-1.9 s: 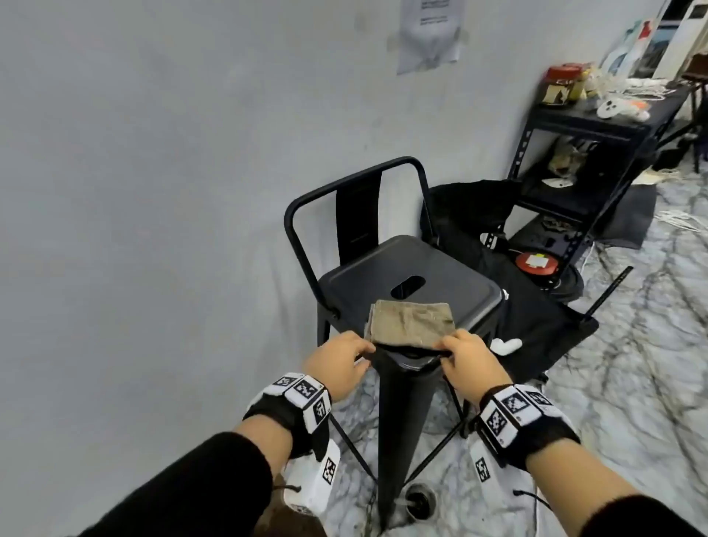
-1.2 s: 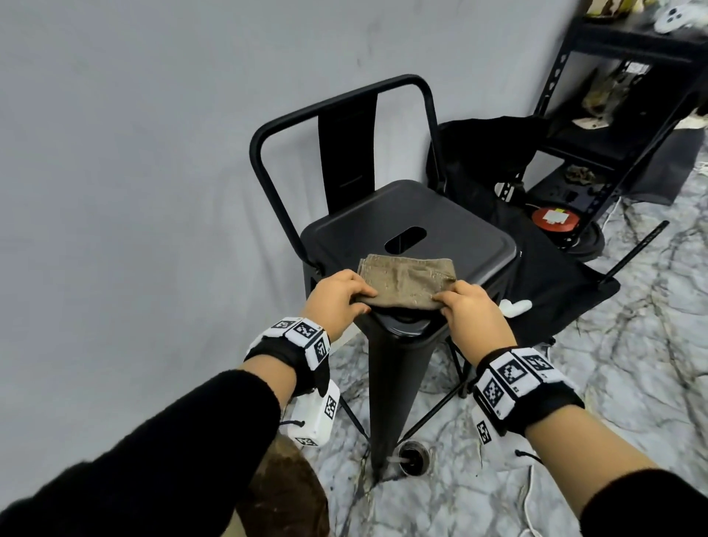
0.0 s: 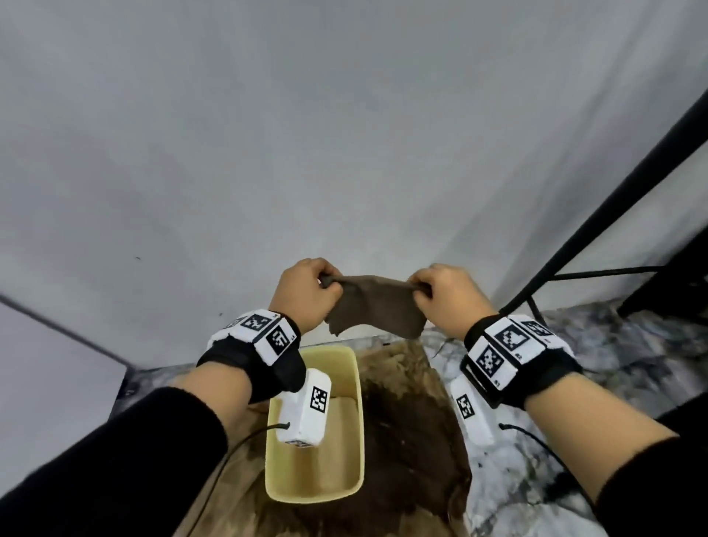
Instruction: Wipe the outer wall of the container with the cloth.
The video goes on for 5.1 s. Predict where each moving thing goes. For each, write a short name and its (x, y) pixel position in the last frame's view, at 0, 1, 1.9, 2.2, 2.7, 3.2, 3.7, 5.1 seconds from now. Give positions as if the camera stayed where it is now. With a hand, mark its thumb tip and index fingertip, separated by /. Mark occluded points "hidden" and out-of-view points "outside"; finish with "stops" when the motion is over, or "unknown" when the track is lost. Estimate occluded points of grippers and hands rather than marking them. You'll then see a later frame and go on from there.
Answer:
brown cloth: (376, 306) (353, 443) (366, 440) (378, 442) (389, 454) (347, 444) (337, 450) (364, 460)
pale yellow plastic container: (316, 432) (316, 432) (316, 432) (316, 432) (314, 432) (327, 433) (329, 440) (338, 437)
left hand: (335, 282)/(345, 280) (339, 444)/(342, 429) (355, 455)/(361, 427) (365, 456)/(366, 426) (370, 456)/(358, 423) (318, 431)/(311, 406) (316, 441)/(313, 413) (313, 443)/(309, 420)
right hand: (424, 287)/(410, 283) (370, 444)/(361, 429) (363, 455)/(373, 435) (374, 451)/(380, 420) (385, 458)/(388, 424) (344, 454)/(347, 422) (336, 456)/(333, 431) (364, 464)/(362, 442)

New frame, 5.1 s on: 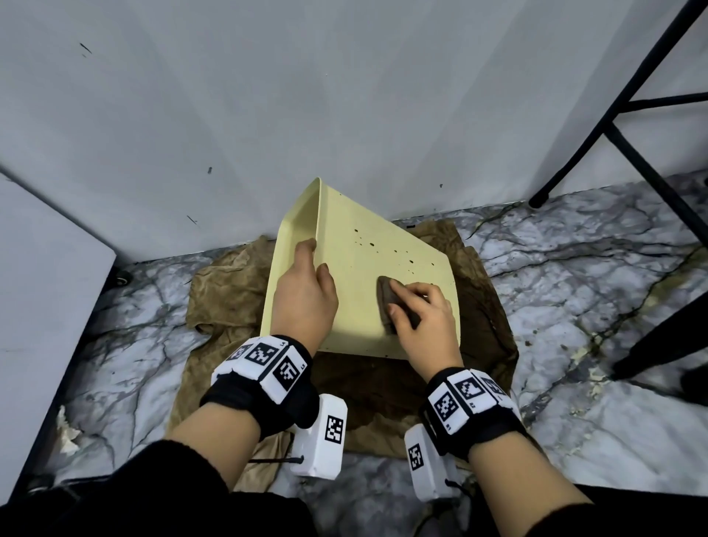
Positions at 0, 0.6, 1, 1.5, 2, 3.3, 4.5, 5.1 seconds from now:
brown cloth: (392, 303) (421, 310) (350, 299) (433, 320) (343, 281) (383, 292) (395, 293) (402, 286)
left hand: (323, 263)/(316, 240) (315, 259)/(308, 235) (320, 259)/(311, 234) (312, 261)/(307, 235) (318, 260)/(309, 234) (320, 250)/(316, 228) (314, 252)/(307, 226) (318, 255)/(310, 228)
right hand: (391, 306)/(389, 282) (421, 309)/(421, 288) (359, 300)/(352, 274) (434, 322)/(434, 302) (347, 282)/(341, 255) (390, 292)/(387, 270) (400, 294)/(400, 273) (401, 283)/(400, 264)

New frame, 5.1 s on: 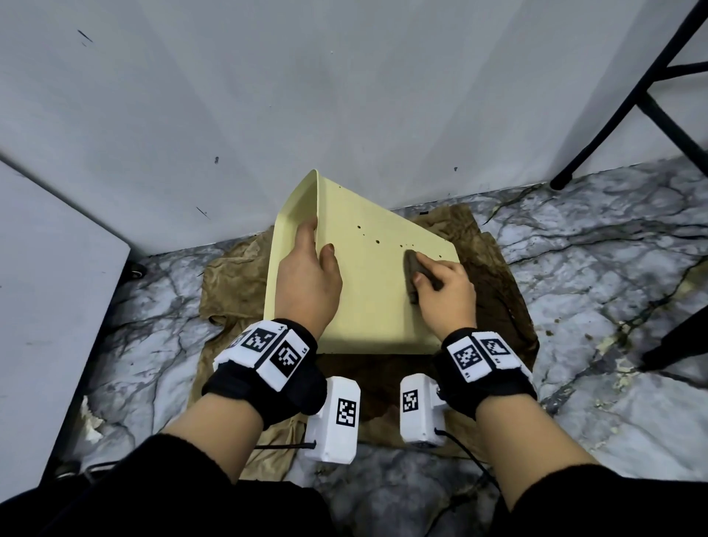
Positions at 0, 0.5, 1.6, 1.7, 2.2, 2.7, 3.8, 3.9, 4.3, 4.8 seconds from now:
brown cloth: (415, 275) (437, 289) (408, 259) (429, 270) (419, 268) (349, 244) (343, 246) (340, 246) (417, 269) (430, 279)
left hand: (327, 244)/(317, 216) (321, 243)/(316, 225) (322, 226)/(314, 201) (319, 228)/(312, 202) (315, 230)/(307, 206) (323, 228)/(315, 203) (321, 231)/(313, 207) (320, 232)/(311, 207) (319, 232)/(310, 205) (322, 229)/(313, 200)
right hand: (414, 272)/(413, 252) (439, 288)/(441, 269) (408, 255)/(406, 237) (430, 267)/(429, 251) (424, 270)/(424, 251) (355, 245)/(346, 219) (352, 250)/(345, 224) (346, 249)/(337, 222) (421, 271)/(418, 250) (432, 278)/(428, 258)

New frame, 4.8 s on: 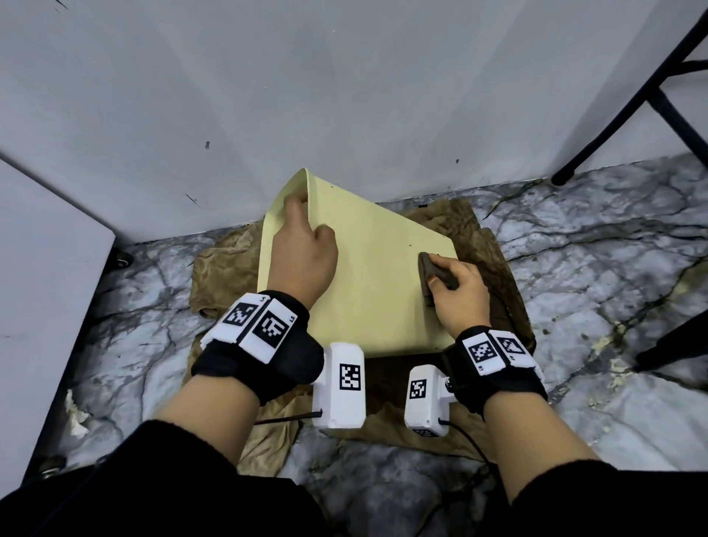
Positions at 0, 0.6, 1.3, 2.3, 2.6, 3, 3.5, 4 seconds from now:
brown cloth: (430, 277) (357, 227) (451, 261) (414, 231) (408, 233) (398, 231) (363, 204) (452, 249)
pale yellow plastic container: (354, 271) (355, 259) (355, 259) (352, 259) (351, 257) (349, 261) (356, 266) (354, 272)
left hand: (322, 225)/(313, 194) (332, 212)/(326, 175) (326, 214)/(321, 175) (327, 214)/(323, 173) (319, 207)/(313, 170) (314, 192)/(301, 164) (333, 200)/(321, 170) (318, 201)/(308, 171)
right hand: (433, 276)/(429, 256) (360, 234)/(357, 200) (454, 261)/(457, 242) (415, 237)/(416, 209) (411, 237)/(411, 210) (401, 235)/(399, 206) (367, 210)/(364, 174) (450, 250)/(455, 226)

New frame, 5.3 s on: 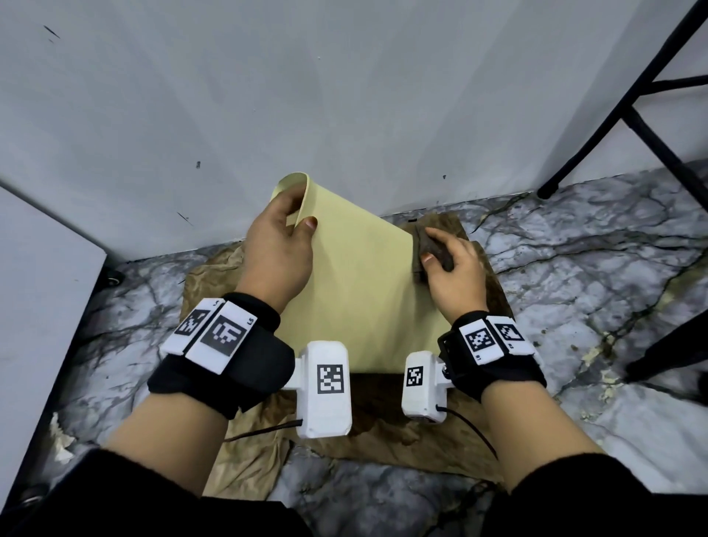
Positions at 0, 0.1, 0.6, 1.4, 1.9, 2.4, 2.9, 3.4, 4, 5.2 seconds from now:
brown cloth: (427, 251) (427, 252) (390, 232) (370, 239) (432, 270) (342, 223) (381, 247) (403, 262) (348, 236) (409, 261)
pale yellow plastic container: (345, 283) (345, 286) (329, 261) (327, 258) (327, 257) (326, 261) (320, 260) (321, 260) (321, 248) (327, 254)
left hand: (307, 216)/(307, 180) (309, 217)/(309, 182) (323, 206)/(310, 173) (319, 206)/(307, 175) (323, 209)/(313, 176) (319, 210)/(312, 184) (304, 212)/(297, 183) (300, 214)/(287, 172) (292, 215)/(277, 177) (292, 222)/(270, 181)
right hand: (426, 255)/(423, 228) (426, 256)/(423, 229) (395, 238)/(384, 206) (379, 242)/(366, 210) (434, 275)/(430, 251) (353, 225)/(338, 193) (385, 246)/(374, 219) (410, 261)/(403, 236) (355, 234)/(341, 206) (413, 261)/(409, 237)

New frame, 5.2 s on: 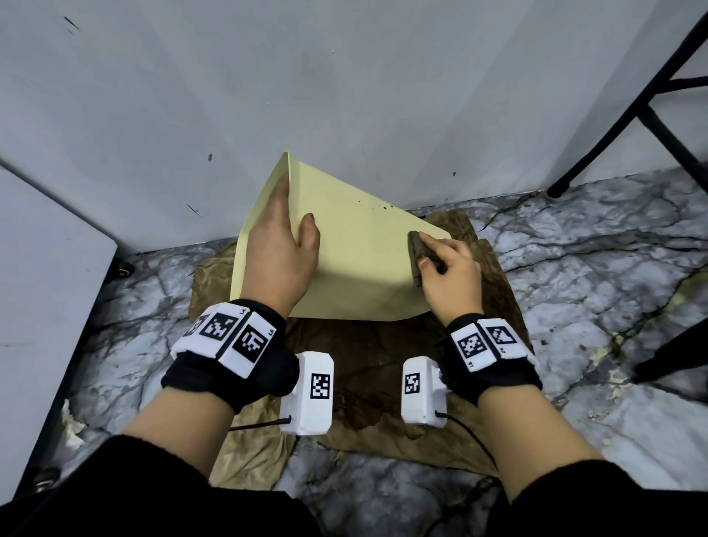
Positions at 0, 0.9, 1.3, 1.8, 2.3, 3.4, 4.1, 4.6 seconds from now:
brown cloth: (419, 256) (434, 258) (440, 268) (351, 224) (438, 245) (409, 237) (414, 251) (353, 222)
left hand: (306, 214)/(285, 173) (308, 216)/(290, 172) (309, 202)/(290, 164) (320, 209)/(309, 168) (319, 209)/(309, 166) (299, 209)/(289, 167) (292, 194)/(285, 177) (324, 197)/(305, 173)
right hand: (424, 256)/(420, 232) (436, 258)/(431, 236) (447, 267)/(442, 246) (361, 227)/(349, 195) (440, 247)/(436, 221) (414, 242)/(409, 213) (419, 253)/(417, 226) (363, 227)/(352, 192)

